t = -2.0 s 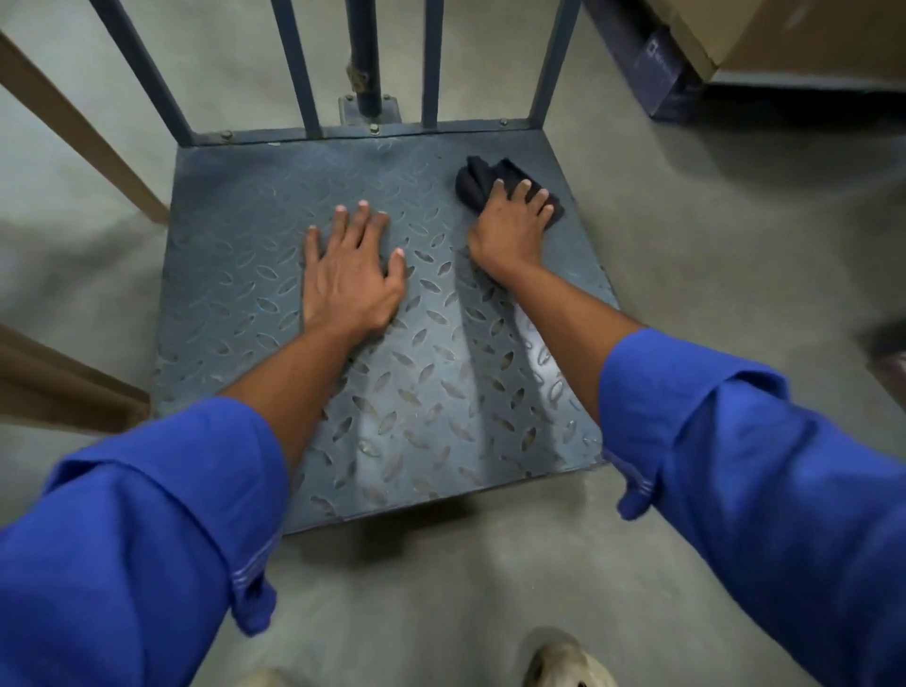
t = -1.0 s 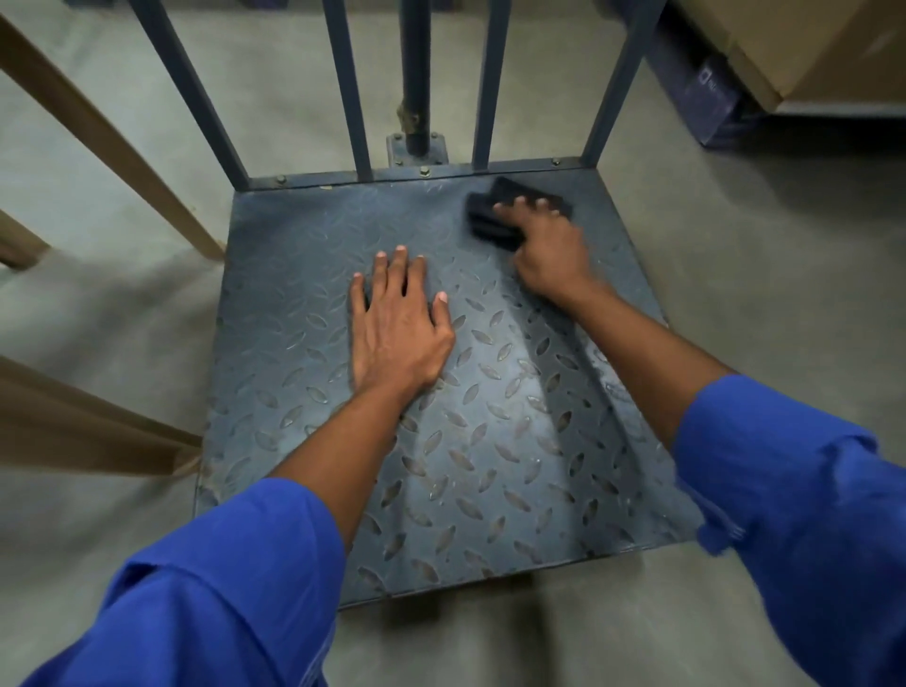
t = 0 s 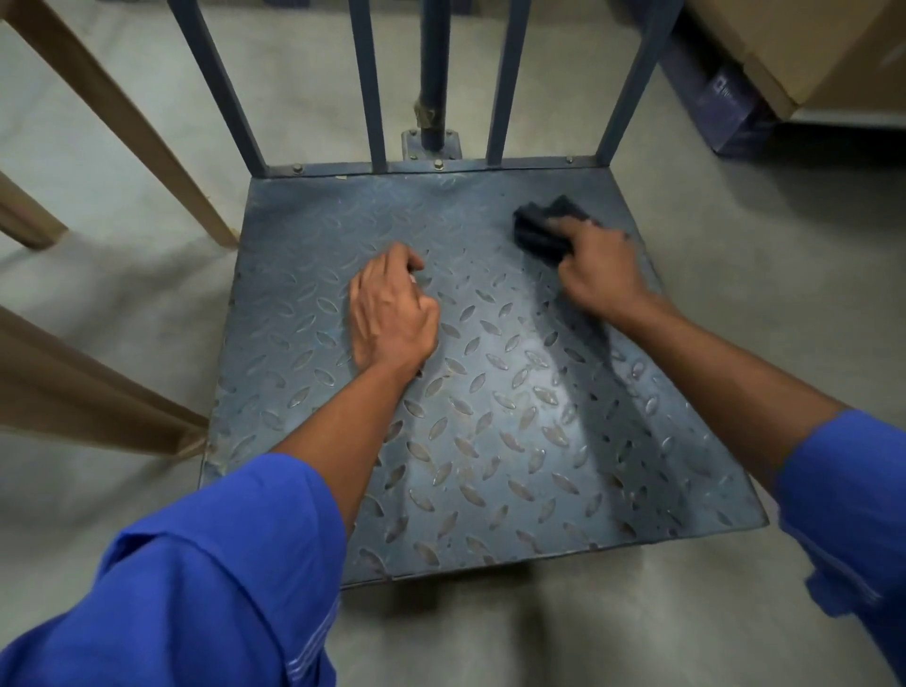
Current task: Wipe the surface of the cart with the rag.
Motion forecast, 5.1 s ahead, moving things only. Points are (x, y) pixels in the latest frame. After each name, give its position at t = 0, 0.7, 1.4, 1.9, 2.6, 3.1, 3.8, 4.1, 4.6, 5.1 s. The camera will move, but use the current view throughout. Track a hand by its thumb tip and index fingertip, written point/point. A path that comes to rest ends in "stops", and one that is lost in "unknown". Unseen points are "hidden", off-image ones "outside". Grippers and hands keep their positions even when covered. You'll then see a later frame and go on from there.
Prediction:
dark rag: (551, 229) (499, 328) (575, 254) (550, 282) (513, 412) (527, 360) (451, 537) (472, 577) (507, 216) (483, 191)
left hand: (404, 286)/(413, 261) (439, 278)/(421, 235) (395, 336)/(383, 283) (374, 338)/(347, 287) (368, 346)/(344, 299) (373, 400)/(353, 344) (373, 400)/(355, 343) (373, 401)/(354, 346) (350, 296)/(324, 255) (347, 275)/(318, 232)
right hand: (579, 256)/(555, 211) (547, 317)/(508, 294) (604, 286)/(570, 236) (572, 325)/(525, 272) (590, 400)/(521, 366) (578, 378)/(541, 326) (549, 536)/(453, 498) (573, 647)/(469, 570) (543, 255)/(529, 182) (465, 222)/(470, 188)

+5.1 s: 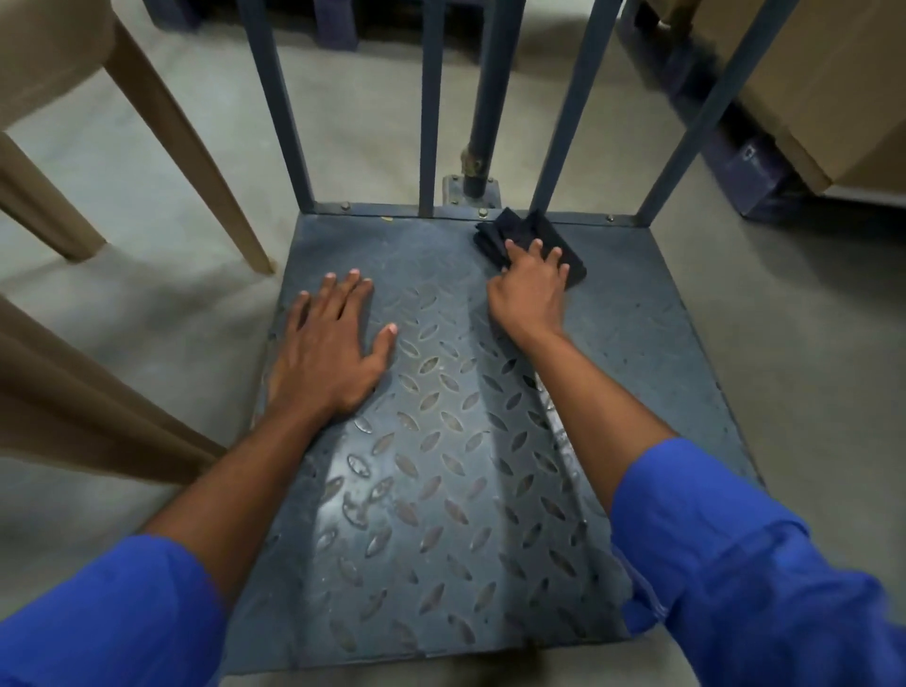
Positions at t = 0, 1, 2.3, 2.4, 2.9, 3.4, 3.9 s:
dark rag: (527, 244) (446, 279) (425, 494) (435, 541) (422, 470) (475, 397) (394, 634)
left hand: (390, 318)/(364, 272) (378, 314)/(362, 272) (353, 351)/(348, 311) (352, 359)/(348, 320) (346, 382)/(344, 340) stops
right hand: (507, 272)/(513, 239) (469, 309)/(424, 273) (497, 499)/(422, 499) (506, 496)/(428, 503) (525, 502)/(420, 456) (539, 423)/(476, 379) (461, 572)/(388, 578)

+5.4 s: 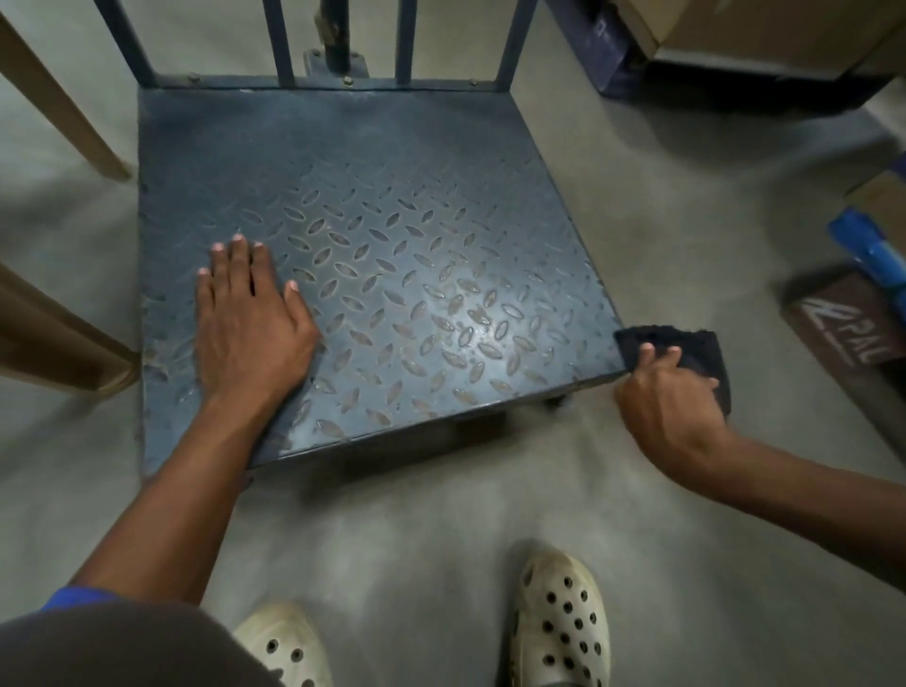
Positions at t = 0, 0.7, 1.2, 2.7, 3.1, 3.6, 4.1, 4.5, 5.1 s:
dark rag: (675, 363) (618, 271) (397, 224) (258, 94) (171, 120) (220, 93) (305, 128) (183, 90) (292, 123)
left hand: (292, 276)/(247, 236) (288, 275)/(246, 236) (286, 277)/(245, 236) (256, 243)/(223, 208) (257, 244)/(219, 203) (260, 255)/(218, 205) (256, 242)/(218, 202) (250, 248)/(212, 207) (256, 242)/(218, 199)
right hand: (660, 376)/(647, 348) (586, 273)/(594, 245) (468, 243)/(416, 196) (232, 110)/(221, 94) (198, 140)/(150, 82) (195, 105)/(185, 91) (283, 151)/(277, 106) (161, 112)/(149, 103) (264, 136)/(263, 99)

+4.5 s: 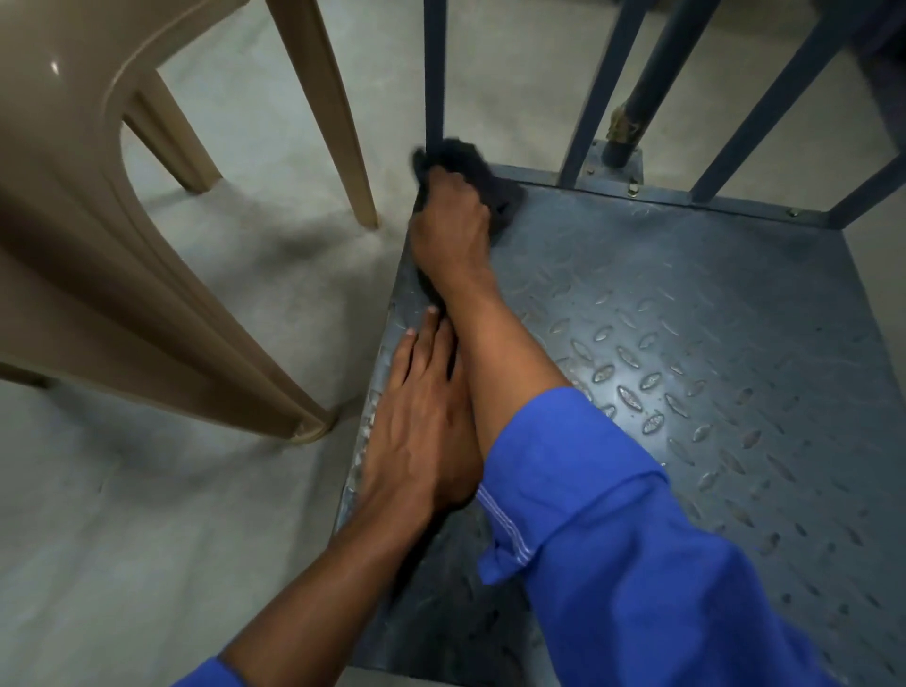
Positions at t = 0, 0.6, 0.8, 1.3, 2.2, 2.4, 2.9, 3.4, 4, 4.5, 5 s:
dark rag: (467, 181) (562, 230) (514, 195) (553, 238) (536, 239) (529, 228) (526, 235) (459, 202) (427, 226) (504, 196) (478, 229)
left hand: (488, 382)/(460, 316) (494, 373)/(469, 311) (497, 371)/(466, 309) (499, 385)/(468, 307) (493, 373)/(465, 308) (496, 373)/(465, 309) (496, 381)/(465, 309) (496, 380)/(458, 309) (496, 373)/(469, 310) (494, 372)/(468, 314) (477, 377)/(465, 337)
right hand: (440, 201)/(431, 188) (529, 240)/(540, 199) (479, 203)/(485, 186) (513, 233)/(525, 207) (467, 232)/(518, 201) (475, 223)/(498, 184) (466, 215)/(471, 196) (453, 209)/(449, 176) (450, 231)/(428, 194) (493, 188)/(484, 173) (461, 248)/(450, 216)

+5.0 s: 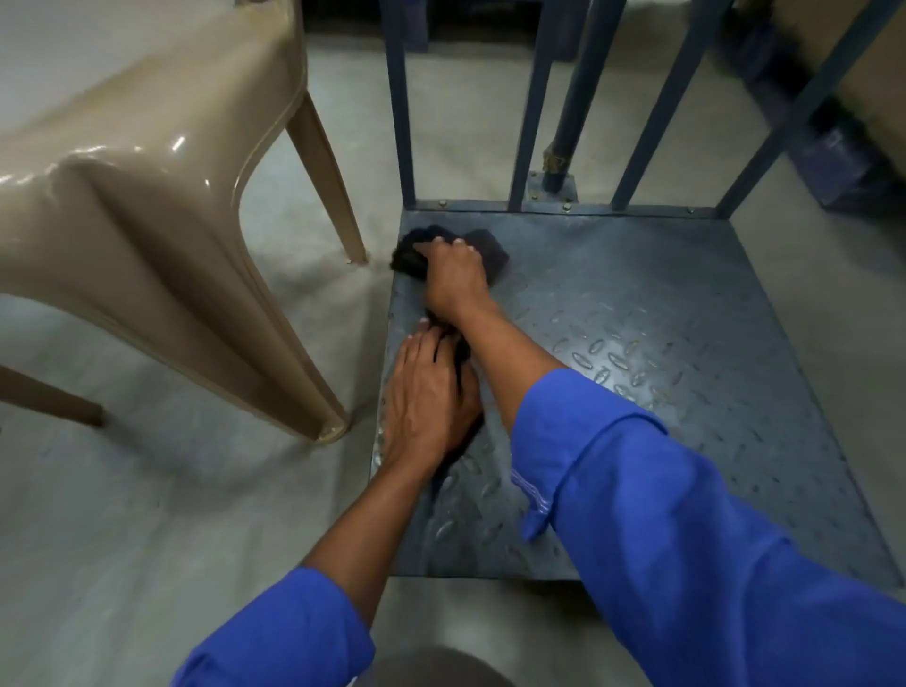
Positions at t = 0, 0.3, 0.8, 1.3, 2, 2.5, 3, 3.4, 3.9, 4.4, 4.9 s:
dark rag: (449, 251) (472, 238) (480, 291) (504, 313) (489, 305) (506, 348) (541, 371) (474, 339) (446, 360) (426, 400) (417, 446)
left hand: (463, 361)/(450, 332) (463, 377)/(451, 339) (424, 417)/(414, 406) (418, 363)/(414, 331) (452, 416)/(422, 364) (447, 436)/(422, 376) (456, 288)/(449, 247) (464, 274)/(456, 234) (461, 274)/(455, 232) (466, 277)/(454, 237) (465, 277)/(450, 239)
right hand: (438, 266)/(427, 243) (498, 246)/(488, 214) (509, 297)/(495, 247) (537, 326)/(514, 279) (490, 313)/(465, 278) (510, 375)/(475, 328) (545, 402)/(524, 347) (479, 358)/(457, 314) (436, 375)/(416, 329) (433, 434)/(397, 390) (427, 488)/(383, 440)

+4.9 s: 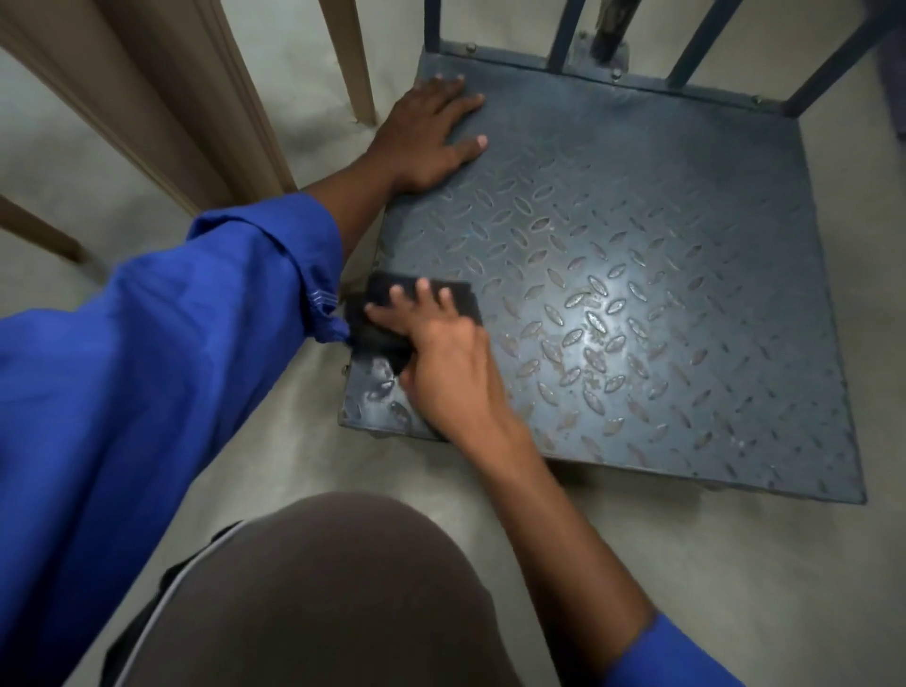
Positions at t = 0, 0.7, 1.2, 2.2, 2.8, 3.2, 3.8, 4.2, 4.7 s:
dark rag: (411, 313) (456, 286) (475, 288) (501, 269) (516, 253) (521, 251) (472, 233) (458, 222) (470, 224)
left hand: (486, 138)/(476, 93) (484, 138)/(475, 93) (435, 187)/(432, 145) (436, 172)/(440, 128) (385, 231)/(422, 192) (343, 258)/(418, 197) (332, 267)/(396, 201) (329, 277)/(397, 204) (338, 284)/(398, 206)
right hand: (417, 356)/(376, 301) (473, 310)/(456, 249) (475, 333)/(451, 272) (501, 306)/(483, 242) (521, 280)/(505, 220) (523, 290)/(508, 227) (480, 257)/(452, 204) (460, 239)/(434, 196) (471, 248)/(448, 195)

